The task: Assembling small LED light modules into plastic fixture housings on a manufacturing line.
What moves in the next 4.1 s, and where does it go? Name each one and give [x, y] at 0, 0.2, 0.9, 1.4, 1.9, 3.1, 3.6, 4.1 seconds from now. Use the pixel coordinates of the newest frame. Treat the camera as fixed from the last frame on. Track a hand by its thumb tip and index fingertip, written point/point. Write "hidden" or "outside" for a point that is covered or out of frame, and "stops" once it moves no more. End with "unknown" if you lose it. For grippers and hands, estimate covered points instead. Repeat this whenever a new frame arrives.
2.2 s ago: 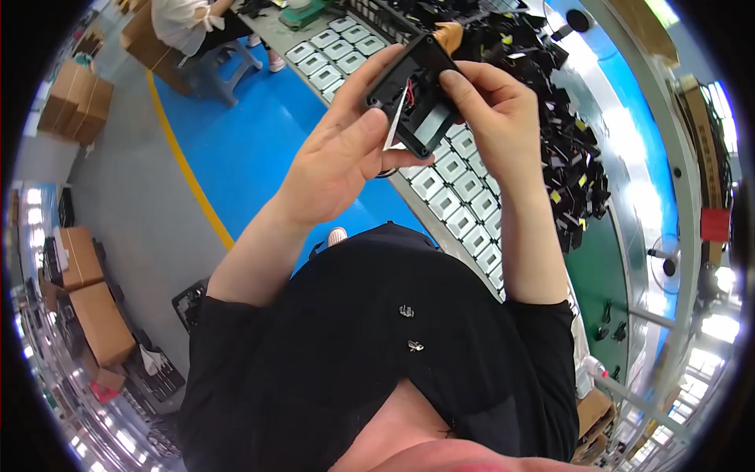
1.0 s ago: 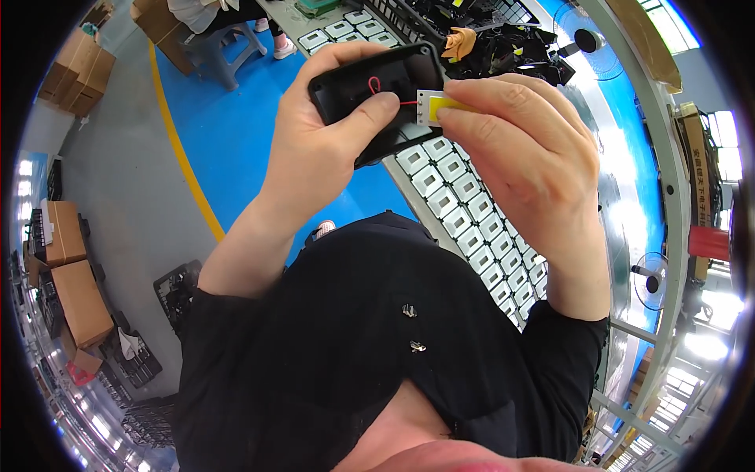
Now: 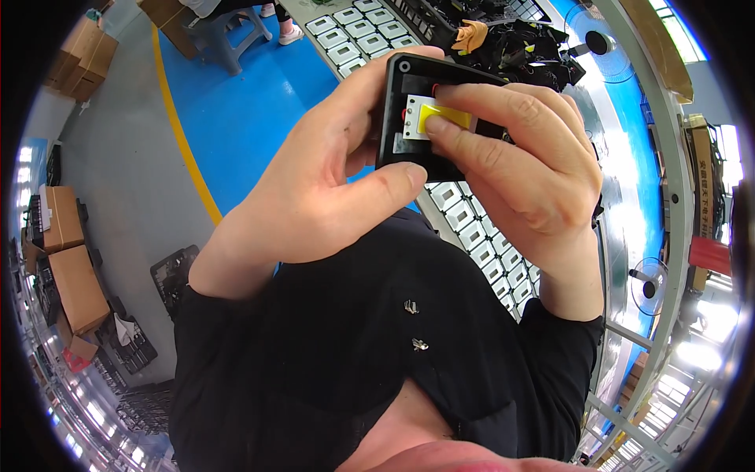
black plastic lamp housing with cable: [442, 116] [439, 122] [402, 125] [411, 112] outside hidden hidden hidden
white and yellow LED board: [438, 119] [434, 124] [403, 121] [408, 104] [430, 2] hidden hidden hidden
black plastic lamp housing with cable: hidden hidden hidden hidden hidden [566, 235] [581, 257] [625, 255]
left hand: [426, 174]/[435, 61] [420, 173]/[426, 63] [384, 137]/[397, 64] [402, 113]/[404, 63] [273, 158]/[271, 122] [462, 207]/[461, 187] [460, 194]/[460, 175] unknown
right hand: [463, 158]/[450, 127] [457, 180]/[449, 124] [511, 130]/[506, 71] [424, 110]/[422, 119] [436, 10]/[434, 23] [563, 241]/[567, 226] [587, 260]/[589, 258] [629, 259]/[630, 256]

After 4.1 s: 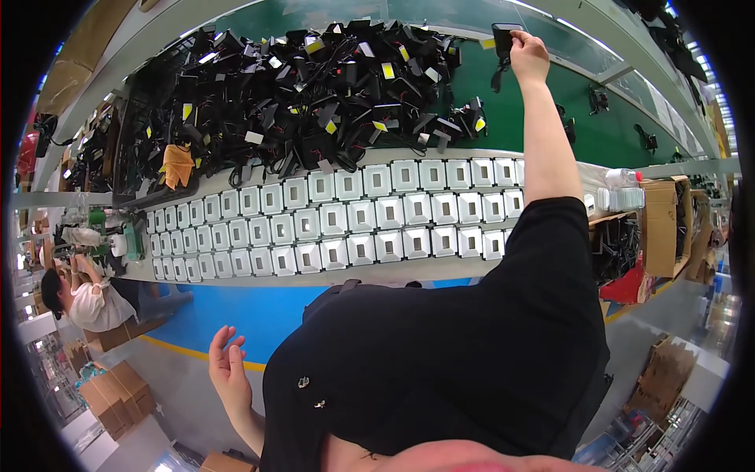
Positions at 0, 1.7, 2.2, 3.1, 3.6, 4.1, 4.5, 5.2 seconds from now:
black plastic lamp housing with cable: [507, 39] [153, 365] [149, 378] [148, 408] [151, 410] [156, 416] [158, 413] [170, 406]
white and yellow LED board: [487, 44] [171, 362] [154, 390] [150, 410] [153, 410] [156, 412] [156, 415] [168, 406]
right hand: [515, 36]/[511, 32] [176, 363]/[174, 362] [162, 387]/[150, 395] [165, 408]/[149, 418] [166, 406]/[150, 419] [175, 403]/[155, 416] [161, 415]/[142, 385] [166, 401]/[170, 391]

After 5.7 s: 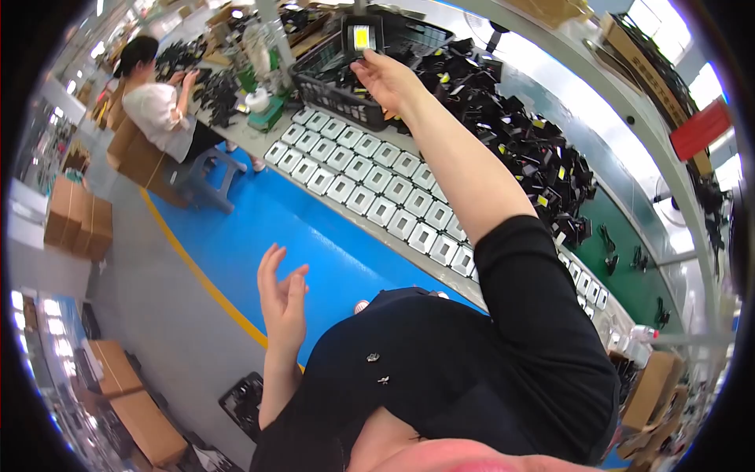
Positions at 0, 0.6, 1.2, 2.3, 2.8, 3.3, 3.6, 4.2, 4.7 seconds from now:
black plastic lamp housing with cable: [610, 262] [610, 262] [607, 253] [338, 204] [301, 260] [318, 259] [327, 242] [287, 233] [258, 236]
white and yellow LED board: hidden [623, 251] [614, 253] [324, 207] [271, 239] [311, 238] [346, 237] [331, 225] [326, 215]
left hand: [297, 274]/[284, 249] [368, 240]/[369, 225] [448, 236]/[447, 226] [340, 202]/[343, 160] [334, 230]/[342, 199] [361, 229]/[354, 185] [374, 213]/[352, 167] [353, 177]/[337, 153] [353, 186]/[327, 152]
right hand: [364, 57]/[361, 64] [561, 204]/[560, 200] [595, 257]/[594, 258] [400, 247]/[377, 234] [391, 224]/[377, 222] [406, 188]/[379, 179] [410, 194]/[399, 169] [403, 210]/[414, 192] [400, 205]/[408, 190]

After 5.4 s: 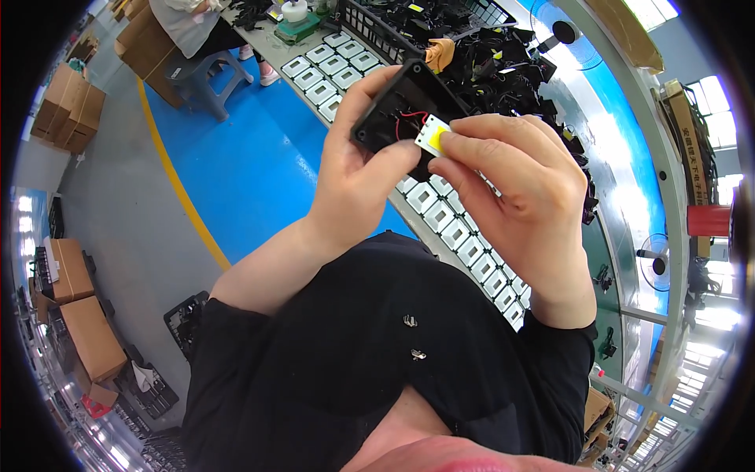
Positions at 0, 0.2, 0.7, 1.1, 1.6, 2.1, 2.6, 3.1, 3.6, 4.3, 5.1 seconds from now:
black plastic lamp housing with cable: [410, 120] [408, 122] [413, 118] [419, 128] [420, 135] [420, 145] [411, 141] [399, 69] hidden hidden hidden
white and yellow LED board: [438, 137] [422, 129] [410, 123] [417, 131] [421, 134] [420, 140] [412, 137] [401, 72] hidden hidden hidden
black plastic lamp housing with cable: [603, 277] [603, 277] [603, 277] [603, 277] [603, 277] [603, 277] [603, 277] [603, 277] [603, 277] [603, 277] [610, 210]
left hand: [411, 143]/[403, 75] [404, 157]/[400, 77] [406, 160]/[399, 80] [413, 168]/[403, 84] [405, 171]/[399, 77] [392, 144]/[381, 83] [407, 144]/[380, 98] [315, 185]/[308, 144] [334, 177]/[338, 156] [460, 211]/[458, 201] [502, 219]/[498, 211]
right hand: [452, 164]/[458, 144] [441, 157]/[444, 135] [432, 150]/[433, 129] [433, 156]/[436, 135] [430, 156]/[432, 135] [458, 161]/[464, 111] [426, 142]/[427, 139] [418, 71]/[416, 80] [491, 120]/[484, 114] [573, 265]/[581, 268] [588, 252]/[589, 252]

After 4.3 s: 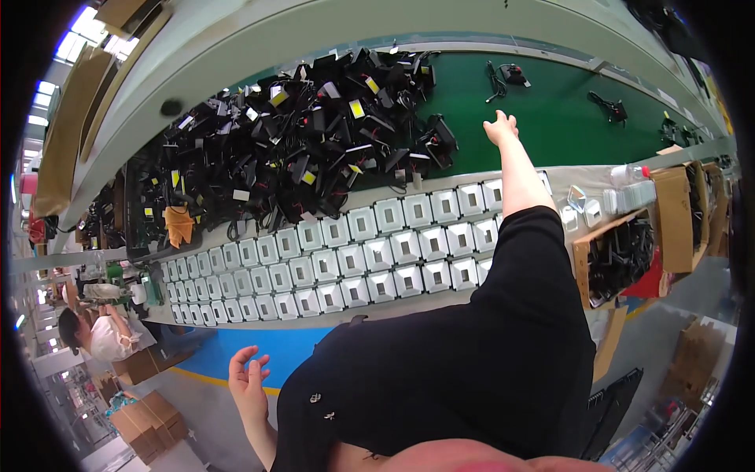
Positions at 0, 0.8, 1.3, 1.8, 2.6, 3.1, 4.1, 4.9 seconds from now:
black plastic lamp housing with cable: [513, 76] [447, 77] [347, 95] [189, 381] [181, 439] [179, 442] [176, 450] [171, 449]
white and yellow LED board: hidden hidden hidden [165, 384] [200, 450] [176, 440] [178, 450] [174, 440]
left hand: [254, 362]/[251, 350] [270, 335]/[269, 325] [279, 282]/[298, 266] [182, 388]/[177, 367] [193, 448]/[170, 436] [184, 453]/[163, 435] [176, 466]/[157, 440] outside/[154, 434]
right hand: [485, 123]/[499, 110] [488, 85]/[489, 82] [393, 131]/[388, 118] [246, 333]/[233, 329] [206, 465]/[187, 461] [178, 435]/[173, 443] [187, 447]/[174, 456] [184, 438]/[171, 447]

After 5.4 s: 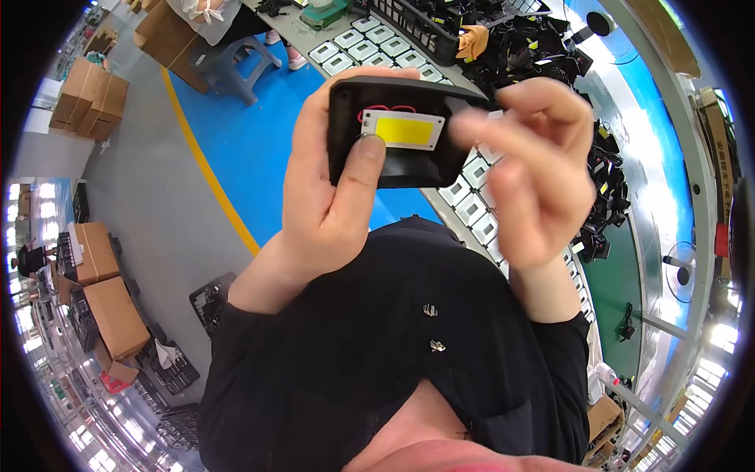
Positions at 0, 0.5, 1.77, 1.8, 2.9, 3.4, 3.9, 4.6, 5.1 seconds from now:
black plastic lamp housing with cable: [626, 327] [626, 327] [626, 327] [626, 327] [649, 246] [602, 229] [516, 147] [463, 126] [452, 132]
white and yellow LED board: hidden hidden hidden hidden hidden [661, 225] [587, 159] [517, 162] [503, 153]
left hand: [381, 131]/[383, 68] [411, 135]/[396, 93] [355, 160]/[360, 142] [367, 161]/[372, 143] [499, 181]/[503, 173] [624, 193]/[621, 191] [526, 162]/[546, 122] [471, 124]/[469, 99] [455, 155]/[469, 91]
right hand: [471, 171]/[455, 122] [429, 138]/[429, 129] [574, 168]/[573, 161] [585, 187]/[585, 181] [654, 260]/[656, 262] [631, 283]/[639, 272] [524, 221]/[546, 194] [537, 185]/[536, 161] [521, 191]/[515, 154]

